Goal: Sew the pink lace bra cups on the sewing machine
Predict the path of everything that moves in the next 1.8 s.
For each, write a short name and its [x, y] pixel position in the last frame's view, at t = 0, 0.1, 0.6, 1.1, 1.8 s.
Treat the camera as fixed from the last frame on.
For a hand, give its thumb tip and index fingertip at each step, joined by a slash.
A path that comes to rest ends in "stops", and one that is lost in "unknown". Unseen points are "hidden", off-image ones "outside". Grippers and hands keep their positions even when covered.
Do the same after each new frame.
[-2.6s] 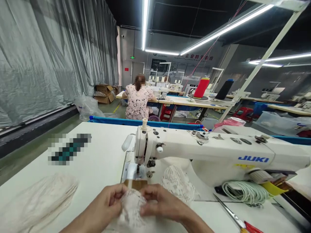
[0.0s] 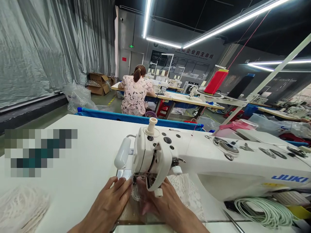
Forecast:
left hand: [128, 195]/[135, 187] [128, 196]/[136, 189] [128, 201]/[135, 198] [129, 201]/[138, 195] [131, 191]/[142, 185]
right hand: [138, 207]/[139, 184] [134, 226]/[137, 188] [139, 214]/[142, 217] [137, 223]/[141, 217] [131, 224]/[141, 197]

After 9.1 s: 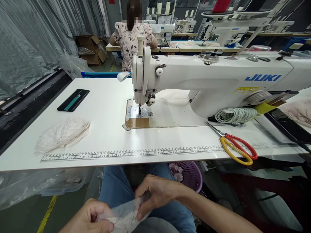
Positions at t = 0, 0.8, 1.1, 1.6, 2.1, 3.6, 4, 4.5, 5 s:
pale pink lace bra cup: [125, 217] [123, 218] [126, 218] [127, 216] [126, 218] [122, 230] [128, 229] [126, 227] [125, 227]
right hand: [137, 226]/[138, 216] outside/[134, 217] outside/[133, 218] [134, 227]/[138, 214] [133, 232]/[136, 218] outside/[136, 229] outside/[135, 231] outside/[135, 227] [131, 224]/[130, 223]

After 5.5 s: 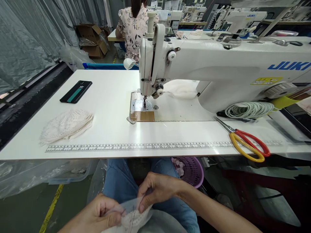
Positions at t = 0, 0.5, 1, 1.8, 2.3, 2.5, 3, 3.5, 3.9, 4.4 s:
pale pink lace bra cup: [131, 217] [117, 179] [124, 200] [126, 204] [128, 210] [126, 212] [131, 209] [126, 214] stops
left hand: [125, 213]/outside [116, 179]/[114, 178] [118, 200]/[116, 185] [126, 210]/[119, 214] [123, 213]/[122, 215] [122, 209]/[123, 214] [125, 215]/[125, 217] [126, 213]/[126, 218] [122, 226]/[123, 223] [121, 219]/[123, 225]
right hand: [139, 212]/[138, 213] [115, 199]/[108, 190] [125, 189]/[123, 193] [129, 202]/[127, 199] [130, 207]/[133, 204] [132, 208]/[135, 204] [131, 208]/[134, 204] [133, 210]/[136, 203] [136, 211]/[135, 205] [138, 205]/[139, 201]

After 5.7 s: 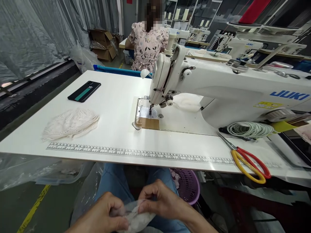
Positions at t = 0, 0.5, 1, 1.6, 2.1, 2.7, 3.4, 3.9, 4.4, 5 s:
pale pink lace bra cup: [135, 217] [133, 220] [135, 219] [131, 217] [133, 220] [133, 223] [135, 226] [133, 229] [138, 228] [138, 230]
left hand: [128, 229]/[120, 230] [131, 227]/[122, 229] [134, 225]/[129, 228] [131, 219]/[125, 225] [132, 225]/[129, 226] [132, 227]/[129, 230] [133, 228]/outside outside outside outside
right hand: [135, 215]/[136, 212] [141, 229]/[138, 212] outside/[137, 218] [135, 228]/[138, 219] outside/[138, 221] outside/[138, 222] [144, 229]/[143, 220] [142, 232]/[142, 223] [150, 222]/[149, 216] [152, 218]/[153, 214]

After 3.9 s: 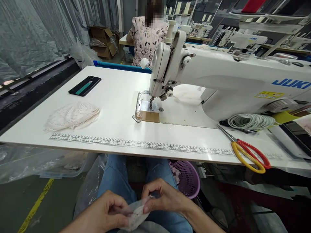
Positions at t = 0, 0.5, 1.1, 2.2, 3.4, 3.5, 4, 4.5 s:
pale pink lace bra cup: [135, 214] [139, 213] [139, 215] [132, 225] [147, 110] [150, 117] [138, 135] [136, 138]
left hand: [132, 221]/[130, 221] [130, 221]/[131, 224] [129, 225]/[133, 224] [134, 222]/[124, 225] [145, 109]/[151, 114] [140, 120]/[142, 128] [141, 147]/[143, 150] [134, 147]/[144, 150]
right hand: [143, 215]/[143, 209] [150, 207]/[149, 203] [153, 204]/[154, 202] [143, 211]/[143, 211] [157, 114]/[161, 117] [160, 120]/[163, 124] [145, 140]/[143, 137] [141, 137]/[144, 143]

